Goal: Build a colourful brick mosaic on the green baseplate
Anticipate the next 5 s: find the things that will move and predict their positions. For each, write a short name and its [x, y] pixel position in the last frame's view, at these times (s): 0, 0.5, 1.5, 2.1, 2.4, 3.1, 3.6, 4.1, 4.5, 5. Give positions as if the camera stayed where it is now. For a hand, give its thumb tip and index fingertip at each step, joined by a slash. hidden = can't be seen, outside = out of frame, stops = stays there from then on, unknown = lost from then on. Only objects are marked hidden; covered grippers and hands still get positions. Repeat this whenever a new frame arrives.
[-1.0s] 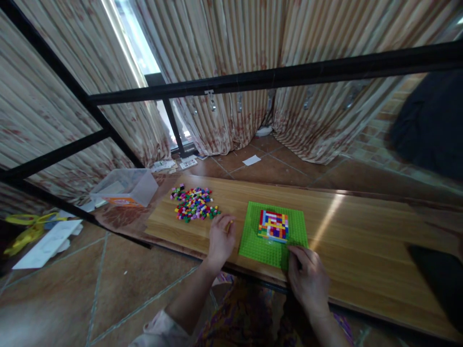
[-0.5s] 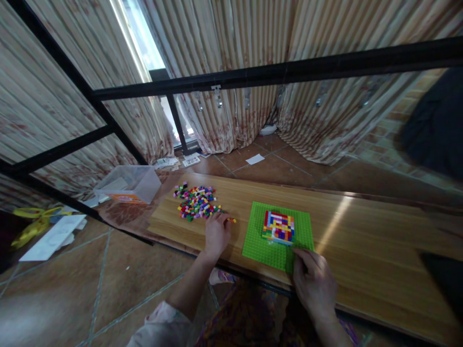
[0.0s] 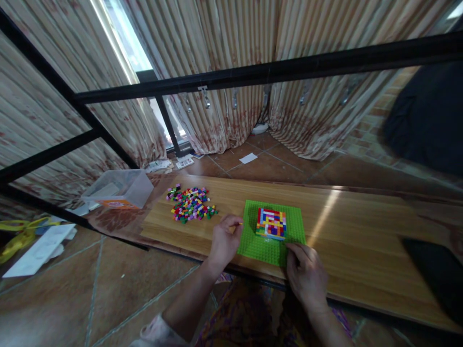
small yellow-orange brick: [238, 224] [264, 223] [263, 224] [263, 222] hidden hidden hidden hidden hidden hidden
small orange brick: [226, 219] [226, 219] [226, 219] [226, 219] [226, 219] [226, 219] [226, 219] [233, 220] [239, 221] [266, 224]
left hand: [239, 225]/[244, 224] [261, 225]/[268, 228] [260, 227]/[264, 219] [261, 224]/[267, 218] [261, 225]/[269, 219] [226, 220]/[226, 210] [224, 224]/[228, 210] [223, 222]/[227, 214] [237, 226]/[242, 220] [264, 229]/[271, 225]

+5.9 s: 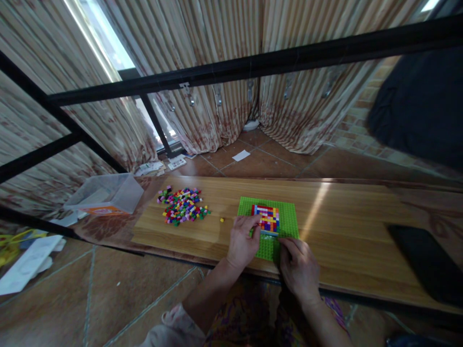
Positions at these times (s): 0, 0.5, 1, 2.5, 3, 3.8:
black smartphone: [426, 263] [426, 263] [426, 263] [371, 242] [364, 239] [368, 247]
left hand: [257, 227]/[263, 218] [259, 225]/[267, 220] [260, 225]/[266, 223] [235, 236]/[235, 229] [236, 238]/[238, 230] [237, 238]/[239, 230]
right hand: [283, 247]/[278, 242] [283, 247]/[278, 242] [283, 248]/[278, 242] [341, 248]/[387, 242] [337, 241]/[374, 240] [357, 249]/[364, 244]

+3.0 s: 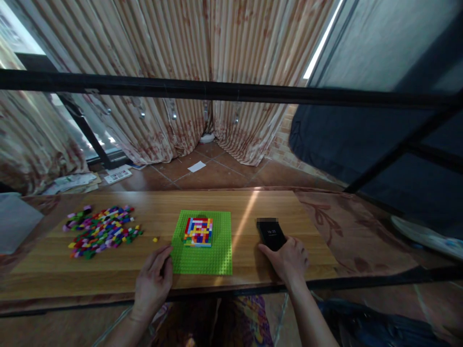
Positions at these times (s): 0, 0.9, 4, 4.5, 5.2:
black smartphone: [273, 238] [276, 244] [275, 243] [281, 241] [292, 238]
small yellow brick: [155, 239] [155, 239] [155, 239] [155, 239] [164, 242]
right hand: [263, 242]/[286, 237] [274, 247]/[280, 241] [270, 260]/[296, 248] unknown

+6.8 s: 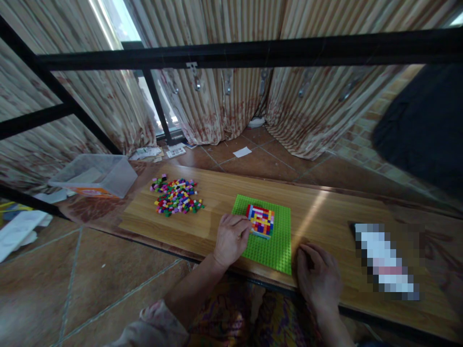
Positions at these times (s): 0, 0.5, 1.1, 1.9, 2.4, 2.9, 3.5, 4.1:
small green brick: hidden [201, 206] [200, 207] [239, 228] [251, 226] hidden hidden hidden
left hand: [249, 226]/[254, 229] [247, 225]/[252, 225] [199, 212]/[204, 206] [237, 231]/[241, 229] [248, 229]/[256, 232] [248, 230]/[256, 219] [248, 230]/[256, 216] [251, 230]/[255, 232]

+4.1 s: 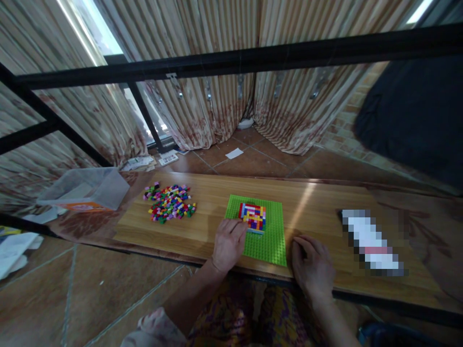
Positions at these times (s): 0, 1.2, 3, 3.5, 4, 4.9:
small tan brick: hidden [193, 205] [190, 208] [240, 225] [247, 224] [248, 224]
left hand: [245, 228]/[249, 230] [244, 229]/[250, 228] [193, 212]/[193, 213] [240, 230]/[241, 229] [247, 229]/[248, 228] [248, 228]/[249, 227]

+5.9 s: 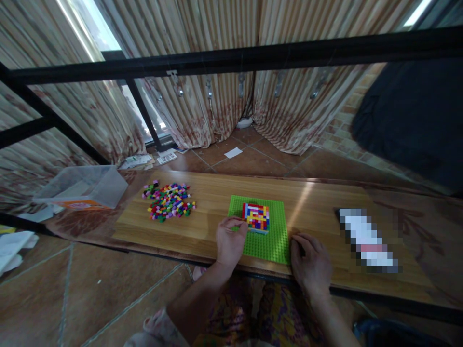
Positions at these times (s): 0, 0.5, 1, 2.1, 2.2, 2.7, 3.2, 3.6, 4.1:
right hand: [294, 242]/[291, 238] [294, 242]/[292, 238] [294, 242]/[292, 238] [294, 242]/[291, 238] [294, 242]/[292, 238] [294, 242]/[291, 238] [292, 243]/[287, 233] [265, 237]/[255, 221] [263, 238]/[254, 223]

